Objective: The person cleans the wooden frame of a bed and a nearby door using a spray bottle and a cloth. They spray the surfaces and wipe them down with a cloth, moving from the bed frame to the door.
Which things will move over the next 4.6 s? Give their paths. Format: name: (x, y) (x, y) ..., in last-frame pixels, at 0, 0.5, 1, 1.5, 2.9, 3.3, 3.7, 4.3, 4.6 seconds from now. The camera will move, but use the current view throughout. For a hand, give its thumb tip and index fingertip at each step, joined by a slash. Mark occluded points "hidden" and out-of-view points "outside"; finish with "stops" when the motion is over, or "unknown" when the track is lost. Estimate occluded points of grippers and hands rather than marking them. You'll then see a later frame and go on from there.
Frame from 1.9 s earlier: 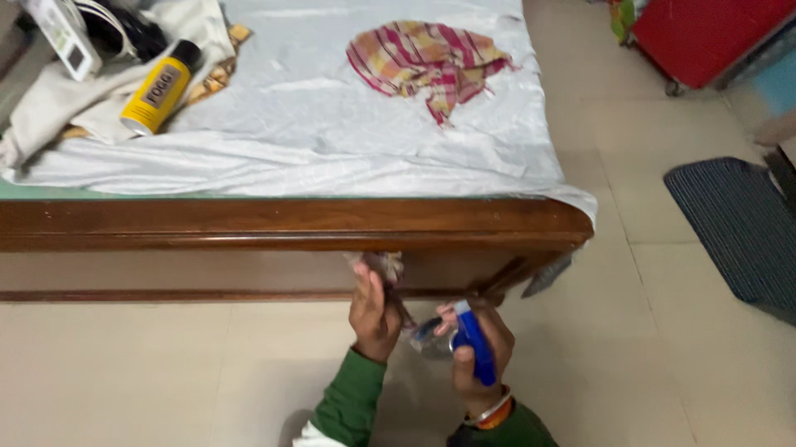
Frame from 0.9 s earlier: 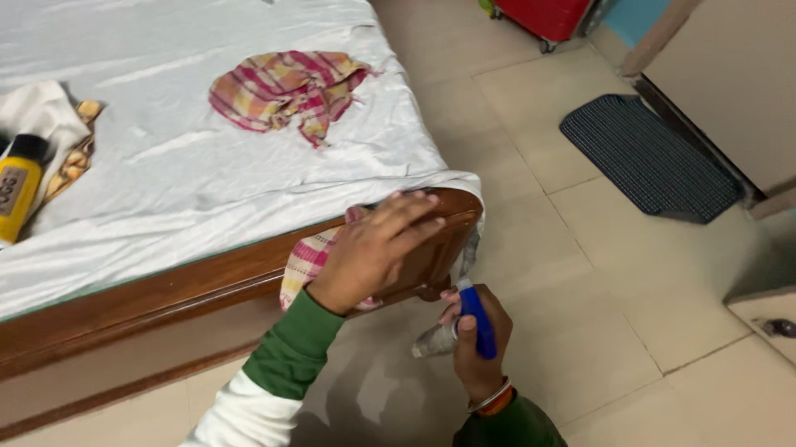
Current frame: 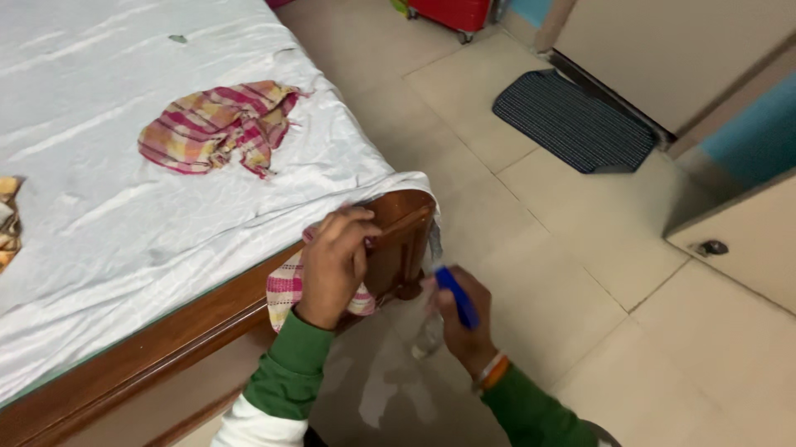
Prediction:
pink and yellow checked cloth: (305, 281) (303, 297) (327, 280) (318, 277) (370, 260) (349, 275) (394, 245) (397, 243) (376, 278)
clear spray bottle with blue trigger head: (444, 310) (415, 331) (404, 342) (424, 357) (428, 365) (430, 374) stops
left hand: (359, 234)/(373, 226) (358, 234)/(367, 227) (393, 225)/(394, 213) (359, 291)/(387, 249) (398, 277)/(427, 247) (385, 293)/(408, 263) (401, 288)/(420, 252) (391, 258)/(407, 226) (362, 250)/(372, 221)
right hand: (443, 289)/(429, 284) (439, 312)/(416, 293) (427, 319)/(404, 300) (425, 329)/(412, 327) (431, 351)/(421, 330) (436, 359)/(423, 334) stops

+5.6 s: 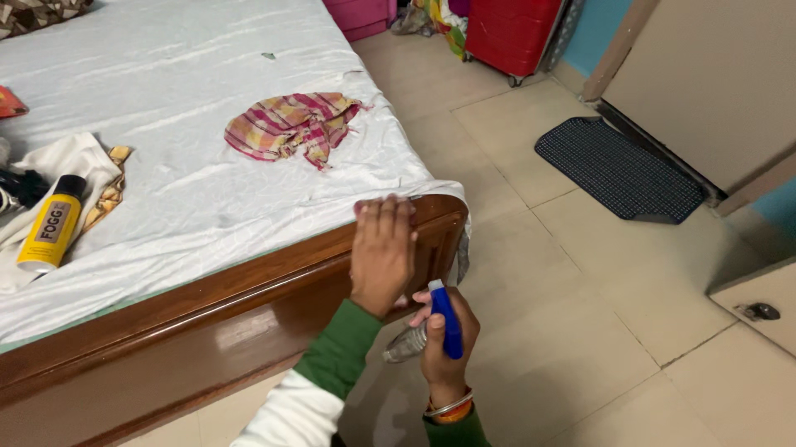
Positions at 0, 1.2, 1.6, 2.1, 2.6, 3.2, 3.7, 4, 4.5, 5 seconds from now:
pink and yellow checked cloth: (386, 223) (338, 294) (346, 237) (356, 241) (275, 293) (268, 294) (276, 260) (221, 217) outside hidden
clear spray bottle with blue trigger head: (429, 330) (414, 324) (408, 317) (386, 285) (345, 319) (369, 283) (343, 265) (357, 182) (468, 89) hidden
left hand: (412, 233)/(403, 200) (325, 275)/(316, 237) (357, 259)/(351, 223) (366, 267)/(365, 229) (263, 281)/(247, 253) (247, 284)/(233, 250) (267, 243)/(269, 215) (162, 186)/(168, 153) outside unknown
right hand: (439, 315)/(423, 296) (425, 307)/(412, 286) (415, 300)/(402, 284) (387, 261)/(377, 252) (324, 300)/(322, 308) (355, 254)/(348, 251) (333, 233)/(329, 229) (359, 144)/(350, 133) (449, 59)/(441, 90) unknown

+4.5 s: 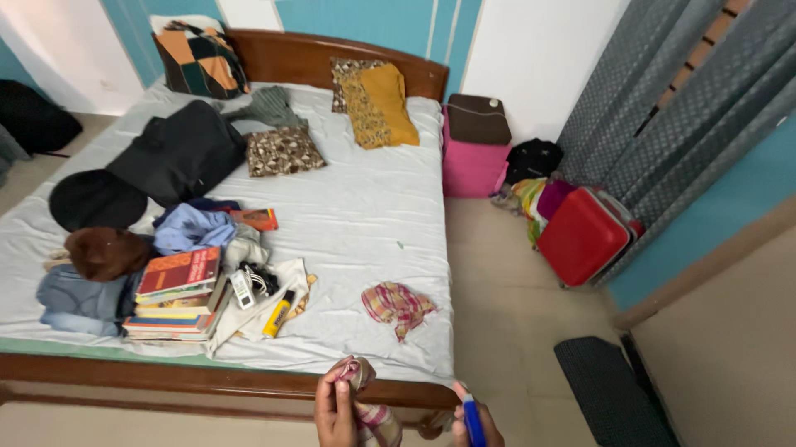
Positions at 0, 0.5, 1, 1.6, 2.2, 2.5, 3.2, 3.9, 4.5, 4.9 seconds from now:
pink and yellow checked cloth: (364, 404) (379, 416) (421, 423) (489, 325) (610, 244) (665, 232) (768, 223) outside outside outside
clear spray bottle with blue trigger head: (463, 423) outside outside (643, 403) (766, 304) outside outside outside outside outside
left hand: (341, 381)/(347, 366) (338, 386)/(349, 367) (405, 397)/(395, 365) (482, 295)/(472, 277) (614, 221)/(609, 198) (668, 201)/(665, 193) (782, 191)/(781, 196) outside outside outside
right hand: (459, 416)/(459, 410) (515, 430)/(524, 378) outside/(611, 400) (644, 381)/(658, 350) (767, 282)/outside outside outside outside outside outside

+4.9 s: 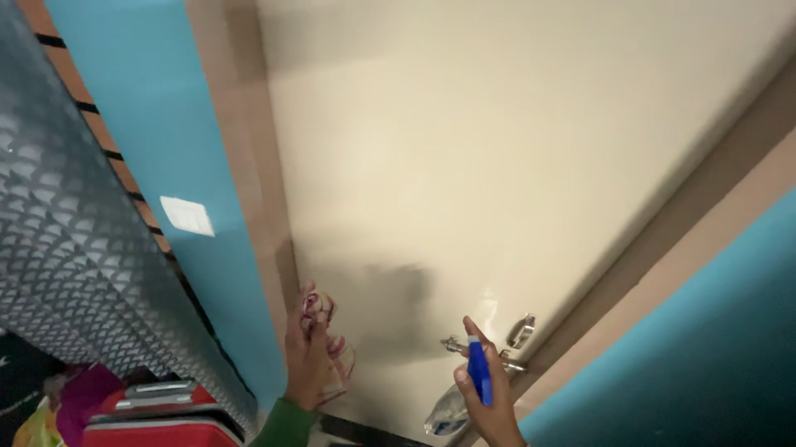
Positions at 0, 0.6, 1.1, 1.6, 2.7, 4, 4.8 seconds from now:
pink and yellow checked cloth: (328, 344) (331, 339) (339, 334) (374, 346) (391, 300) (458, 328) (449, 358)
clear spray bottle with blue trigger head: (465, 387) (456, 392) (456, 411) outside outside outside outside
left hand: (322, 313)/(315, 283) (324, 309)/(318, 282) (336, 308)/(333, 280) (367, 320)/(365, 289) (389, 280)/(372, 251) (505, 338)/(527, 315) (501, 358)/(518, 331)
right hand: (459, 366)/(469, 332) (451, 374)/(460, 340) (451, 394)/(461, 357) outside/(502, 422) outside/(562, 422) outside outside

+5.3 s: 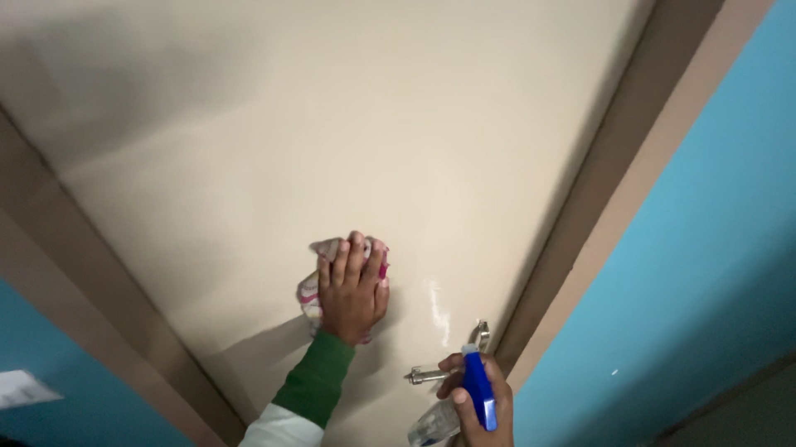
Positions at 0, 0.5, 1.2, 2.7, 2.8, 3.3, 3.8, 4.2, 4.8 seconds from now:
pink and yellow checked cloth: (341, 283) (351, 237) (348, 231) (368, 236) (371, 229) (371, 274) (381, 265) (377, 255) (384, 280)
clear spray bottle with blue trigger head: (460, 404) (461, 406) (457, 378) (472, 392) (473, 391) (472, 388) (464, 388) (466, 380) (458, 376)
left hand: (383, 278)/(377, 243) (391, 220)/(391, 184) (382, 206)/(385, 179) (395, 223)/(400, 192) (401, 214)/(406, 182) (404, 260)/(413, 237) (423, 256)/(425, 224) (408, 238)/(419, 210) (420, 269)/(432, 245)
right hand: (455, 388)/(459, 359) (450, 396)/(466, 363) (447, 375)/(462, 326) (467, 394)/(463, 355) (466, 394)/(468, 353) (464, 393)/(461, 360) (456, 396)/(450, 360) (464, 382)/(462, 335) (456, 379)/(450, 336)

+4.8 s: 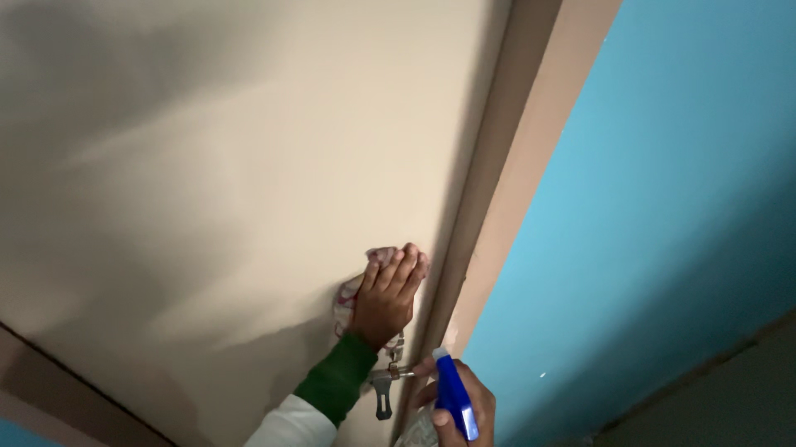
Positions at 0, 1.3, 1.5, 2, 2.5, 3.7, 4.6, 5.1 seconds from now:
pink and yellow checked cloth: (371, 293) (332, 299) (315, 323) (284, 297) (286, 309) (330, 341) (273, 347) (306, 323)
clear spray bottle with blue trigger head: (442, 406) (446, 416) (430, 428) (411, 441) (395, 446) outside outside (409, 444)
left hand: (409, 283)/(423, 259) (353, 281)/(362, 251) (337, 305)/(343, 279) (306, 277)/(309, 247) (309, 291)/(308, 262) (356, 326)/(360, 301) (307, 325)/(301, 298) (327, 305)/(333, 277)
right hand: (439, 412)/(437, 359) (450, 417)/(440, 376) (423, 432)/(419, 381) (406, 444)/(405, 395) (381, 445)/(393, 393) (401, 426)/(409, 404) outside/(384, 411) (398, 438)/(408, 395)

